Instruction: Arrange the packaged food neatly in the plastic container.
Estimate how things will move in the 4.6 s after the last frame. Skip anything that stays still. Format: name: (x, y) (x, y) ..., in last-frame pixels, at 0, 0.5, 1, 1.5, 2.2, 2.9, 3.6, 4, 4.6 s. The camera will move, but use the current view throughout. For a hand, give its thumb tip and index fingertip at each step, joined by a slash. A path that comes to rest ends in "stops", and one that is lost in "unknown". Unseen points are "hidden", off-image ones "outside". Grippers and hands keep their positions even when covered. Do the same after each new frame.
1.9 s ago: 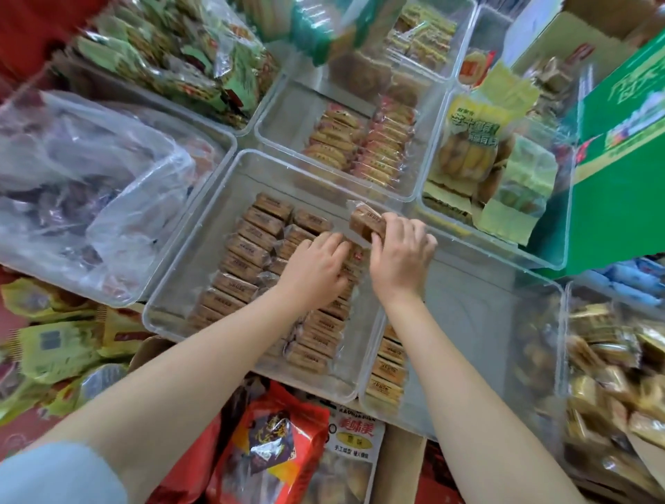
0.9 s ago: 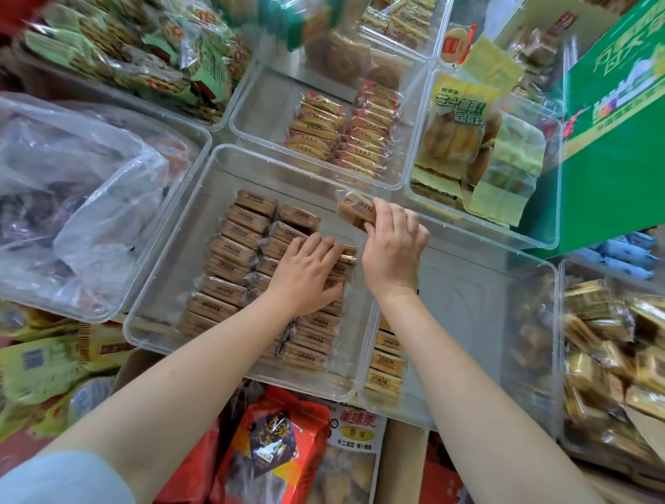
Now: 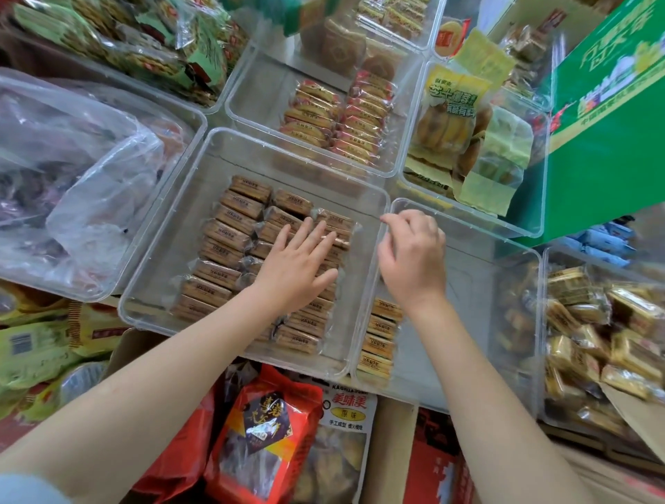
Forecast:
green-label biscuit pack: (390, 265) (383, 265) (376, 295) (394, 272) stops
brown wrapped biscuit pack: hidden hidden hidden hidden hidden outside (432, 499) (304, 322) (306, 340)
left hand: (337, 265)/(332, 225) (390, 349)/(377, 291) (389, 349)/(379, 290) (414, 405)/(413, 347) outside outside outside (247, 405)/(249, 340) (254, 400)/(250, 336)
right hand: (393, 235)/(387, 220) (384, 273)/(394, 250) (386, 308)/(381, 289) (522, 393)/(508, 381) outside outside outside/(450, 495) (318, 347)/(321, 324) (313, 351)/(317, 339)

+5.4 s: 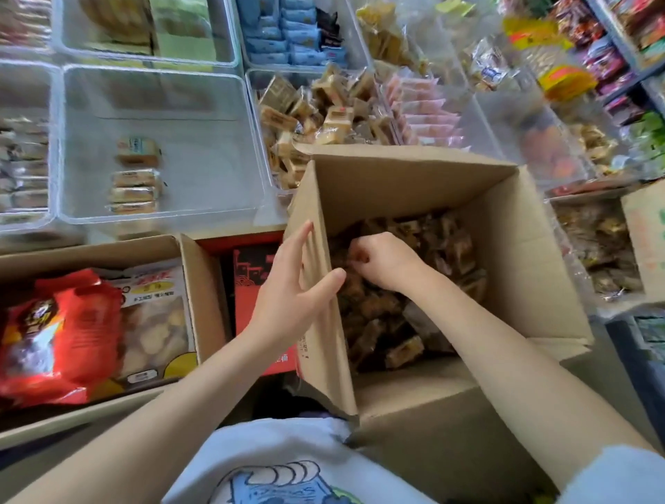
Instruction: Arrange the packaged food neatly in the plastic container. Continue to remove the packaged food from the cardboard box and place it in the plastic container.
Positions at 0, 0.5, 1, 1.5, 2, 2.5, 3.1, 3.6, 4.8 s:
brown wrapped biscuit pack: hidden hidden hidden (267, 162) outside (17, 201) stops
cardboard box flap: (320, 291) (314, 292) (312, 291) (326, 238) (326, 238) (326, 238) (326, 238) (315, 290) (289, 291)
left hand: (343, 267)/(312, 212) (332, 268)/(310, 218) (330, 268)/(310, 217) (241, 180)/(234, 155) outside outside/(4, 191) (157, 227)/(165, 218) (344, 292)/(309, 238) (215, 222)/(203, 186)
right hand: (349, 259)/(350, 259) (314, 291)/(305, 277) (323, 295)/(318, 276) (284, 184)/(282, 158) outside (23, 200)/(39, 192) (205, 143)/(204, 137) (340, 304)/(339, 299) (233, 229)/(236, 203)

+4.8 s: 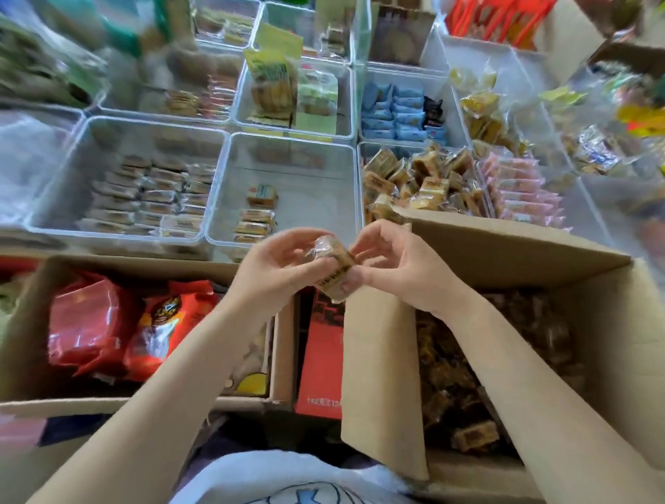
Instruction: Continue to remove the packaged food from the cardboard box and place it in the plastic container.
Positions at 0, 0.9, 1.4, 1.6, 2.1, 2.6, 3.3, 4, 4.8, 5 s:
brown wrapped biscuit pack: (332, 268) (176, 209) (186, 209) stops
green-label biscuit pack: hidden hidden hidden hidden hidden hidden (450, 271) (227, 229) (256, 208) (258, 208)
cardboard box flap: (382, 369) (382, 369) (382, 369) (382, 369) (406, 345) (403, 345) (377, 352) (425, 279) stops
left hand: (339, 265)/(333, 236) (140, 280)/(127, 228) (175, 258)/(167, 228) (295, 290)/(302, 273) (424, 339)/(404, 285) (426, 335)/(408, 282) (412, 284)/(400, 266) (225, 212)/(215, 187) (222, 224)/(217, 203) (221, 225)/(218, 204)
right hand: (346, 272)/(352, 252) (190, 204)/(180, 205) (203, 203)/(205, 202) (361, 209)/(358, 213) (432, 307)/(429, 310) (412, 318)/(409, 304) (473, 251)/(431, 240) (233, 233)/(223, 214) (255, 205)/(255, 200) (256, 204)/(266, 191)

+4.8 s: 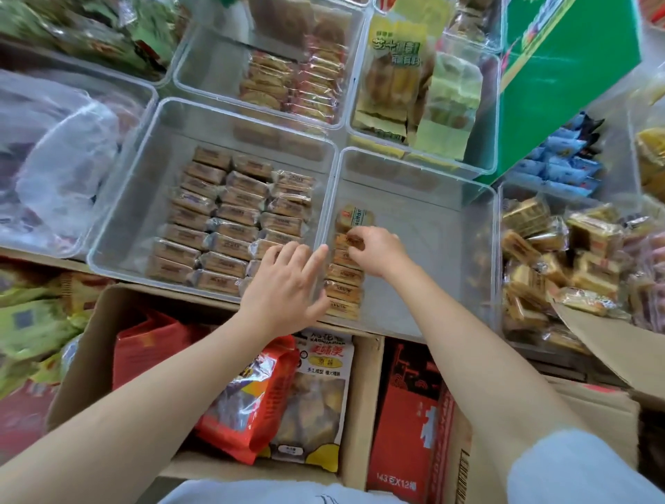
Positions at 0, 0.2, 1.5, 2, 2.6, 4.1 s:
cardboard box flap: (582, 426) (582, 426) (582, 426) (582, 426) outside outside
left hand: (324, 289)/(315, 250) (323, 290)/(315, 251) (321, 290)/(316, 250) (382, 331)/(372, 286) outside/(605, 451) (247, 317)/(243, 306)
right hand: (352, 246)/(349, 233) (351, 242)/(362, 222) (342, 241)/(351, 216) (487, 357)/(476, 351) (603, 460)/(589, 450) (324, 374)/(322, 363)

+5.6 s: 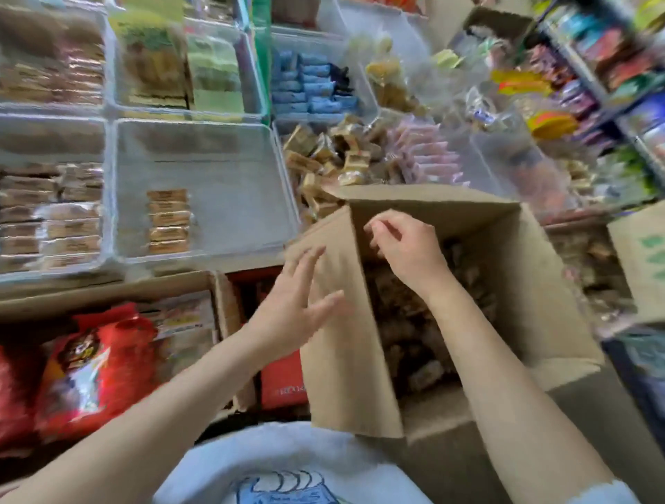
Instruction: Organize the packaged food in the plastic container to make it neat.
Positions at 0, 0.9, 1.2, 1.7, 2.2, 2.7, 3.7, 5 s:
brown wrapped biscuit pack: hidden hidden (379, 240) (147, 243) (29, 162) (54, 203) (63, 191) (63, 191)
left hand: (344, 290)/(326, 242) (385, 297)/(353, 238) (372, 269)/(360, 239) (130, 239)/(126, 214) outside outside (334, 297)/(317, 260) (374, 268)/(354, 251)
right hand: (377, 223)/(366, 232) (376, 287)/(375, 270) (391, 231)/(384, 229) (169, 246)/(174, 233) (38, 170)/(17, 142) (52, 216)/(59, 191) (375, 216)/(364, 218) (394, 273)/(372, 244)

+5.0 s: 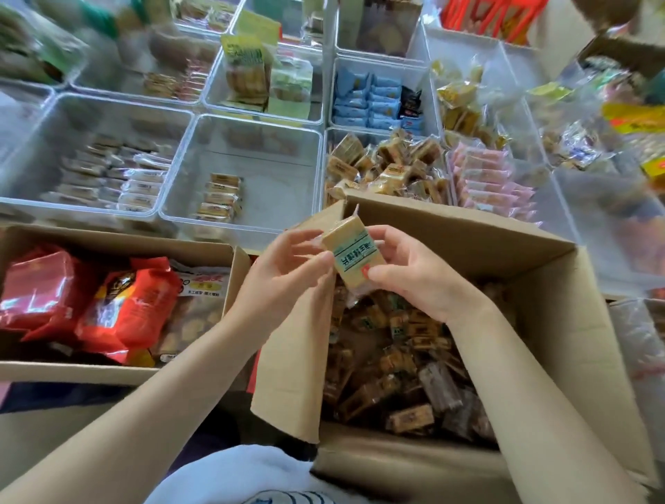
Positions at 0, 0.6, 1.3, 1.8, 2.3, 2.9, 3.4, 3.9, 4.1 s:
green-label biscuit pack: (354, 254) (132, 198) (213, 150) (225, 179) (226, 175) stops
cardboard box flap: (296, 333) (296, 333) (296, 333) (296, 333) (296, 333) (296, 333) (330, 320) stops
left hand: (333, 256)/(326, 239) (105, 188)/(104, 168) (95, 217)/(99, 200) (102, 219)/(99, 200) (104, 221)/(100, 201) (119, 207)/(129, 189) (363, 297)/(362, 244) (343, 300)/(353, 245) (347, 298)/(355, 244)
right hand: (361, 271)/(351, 239) (140, 201)/(137, 175) (217, 153)/(216, 144) (218, 171)/(221, 164) (209, 169)/(223, 168) (190, 171)/(204, 168) (406, 276)/(406, 268) (379, 313)/(369, 298) (383, 319)/(378, 305)

